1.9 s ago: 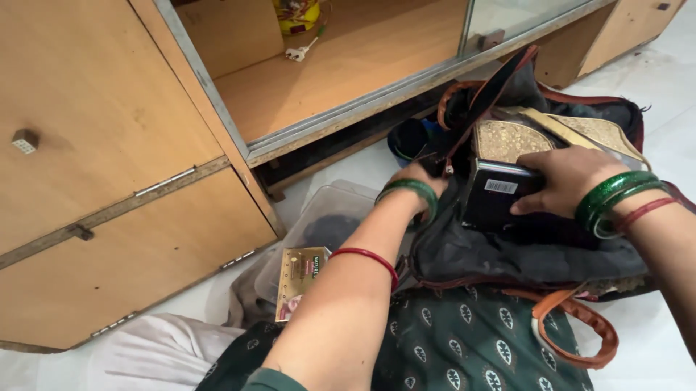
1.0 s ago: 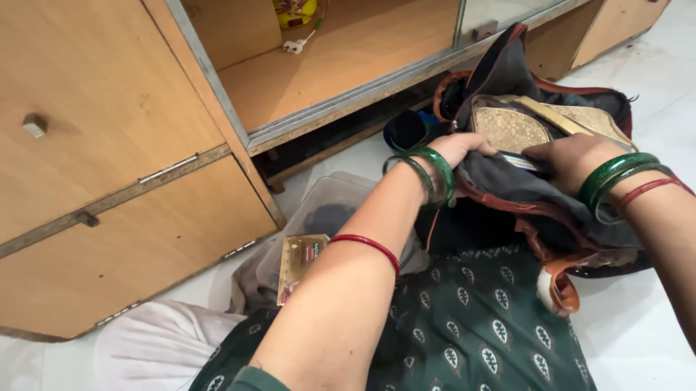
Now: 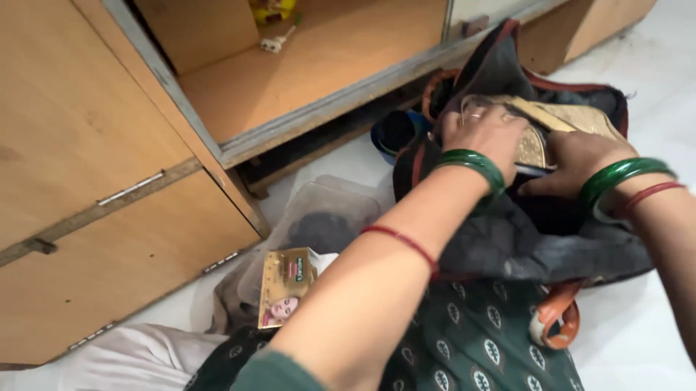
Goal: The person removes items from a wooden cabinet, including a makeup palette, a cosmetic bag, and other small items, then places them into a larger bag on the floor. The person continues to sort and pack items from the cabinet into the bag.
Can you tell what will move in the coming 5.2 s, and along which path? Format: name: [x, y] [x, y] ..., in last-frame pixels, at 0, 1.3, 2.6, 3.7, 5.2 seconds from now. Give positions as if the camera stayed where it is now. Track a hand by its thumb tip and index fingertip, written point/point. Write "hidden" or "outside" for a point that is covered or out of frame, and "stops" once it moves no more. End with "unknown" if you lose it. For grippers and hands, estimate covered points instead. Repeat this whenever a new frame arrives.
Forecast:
black bag with brown trim: [533, 223] [552, 209] [416, 187] stops
black makeup palette: [530, 174] hidden [460, 172] stops
gold cosmetic pouch: [541, 128] [543, 146] [509, 135] stops
thin light blue stick: hidden hidden hidden [368, 247] [386, 160]
left hand: [509, 162]/[524, 125] [502, 201]/[551, 187] [355, 225]/[356, 213] [352, 229]/[353, 217] [326, 142]/[332, 147]
right hand: [529, 191]/[557, 169] [652, 205]/[638, 199] [389, 256]/[380, 250] [391, 241]/[380, 243] [377, 154]/[370, 162]

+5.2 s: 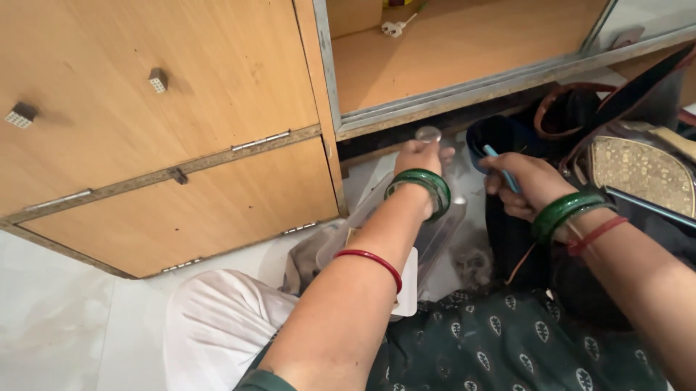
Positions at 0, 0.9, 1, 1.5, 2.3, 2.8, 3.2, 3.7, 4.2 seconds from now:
black bag with brown trim: [620, 212] [620, 212] [620, 212] [620, 212] [620, 212] [620, 212] [679, 255] [682, 255] outside
metal spoon: [428, 139] [420, 83] [395, 77] [349, 57] stops
thin light blue stick: [501, 168] [433, 82] [396, 85] [495, 182] [511, 175] [509, 170] [633, 178] hidden hidden
left hand: [435, 137]/[438, 144] [420, 150]/[422, 155] [422, 157]/[424, 159] [486, 243]/[479, 235] [493, 257]/[475, 234] [499, 166]/[487, 162] [596, 215]/[564, 182] [561, 199]/[547, 189] [629, 179]/[620, 96]
right hand: [495, 160]/[480, 167] [431, 96]/[430, 108] [411, 93]/[406, 93] [496, 194]/[499, 184] [499, 190]/[507, 189] [527, 173]/[518, 179] [656, 188]/[657, 173] [603, 189]/[590, 179] [626, 213]/[624, 202]

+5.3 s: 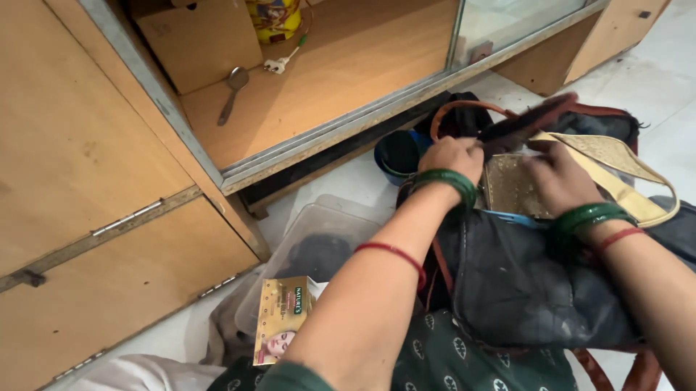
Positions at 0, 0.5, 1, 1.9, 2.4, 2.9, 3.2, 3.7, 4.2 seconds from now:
black bag with brown trim: [544, 244] [527, 235] [536, 246] [550, 241] [549, 246] [546, 244] [541, 235] [553, 239] [554, 257]
gold cosmetic pouch: [555, 176] [538, 210] [547, 193] [557, 194] [532, 182] [543, 186] [542, 182] [539, 201] [534, 213]
left hand: [477, 147]/[481, 148] [485, 193]/[490, 192] [500, 156]/[501, 137] [490, 211]/[490, 213] [583, 210]/[579, 211] [548, 213]/[542, 141] [543, 202]/[551, 145] [538, 199]/[537, 159] [529, 220]/[520, 208]
right hand: [524, 157]/[532, 142] [592, 114]/[559, 117] [592, 143]/[601, 140] [579, 169]/[604, 120] [587, 162]/[598, 158] [590, 148]/[599, 151] [580, 127]/[588, 131] [567, 171]/[586, 176] [553, 211]/[552, 197]

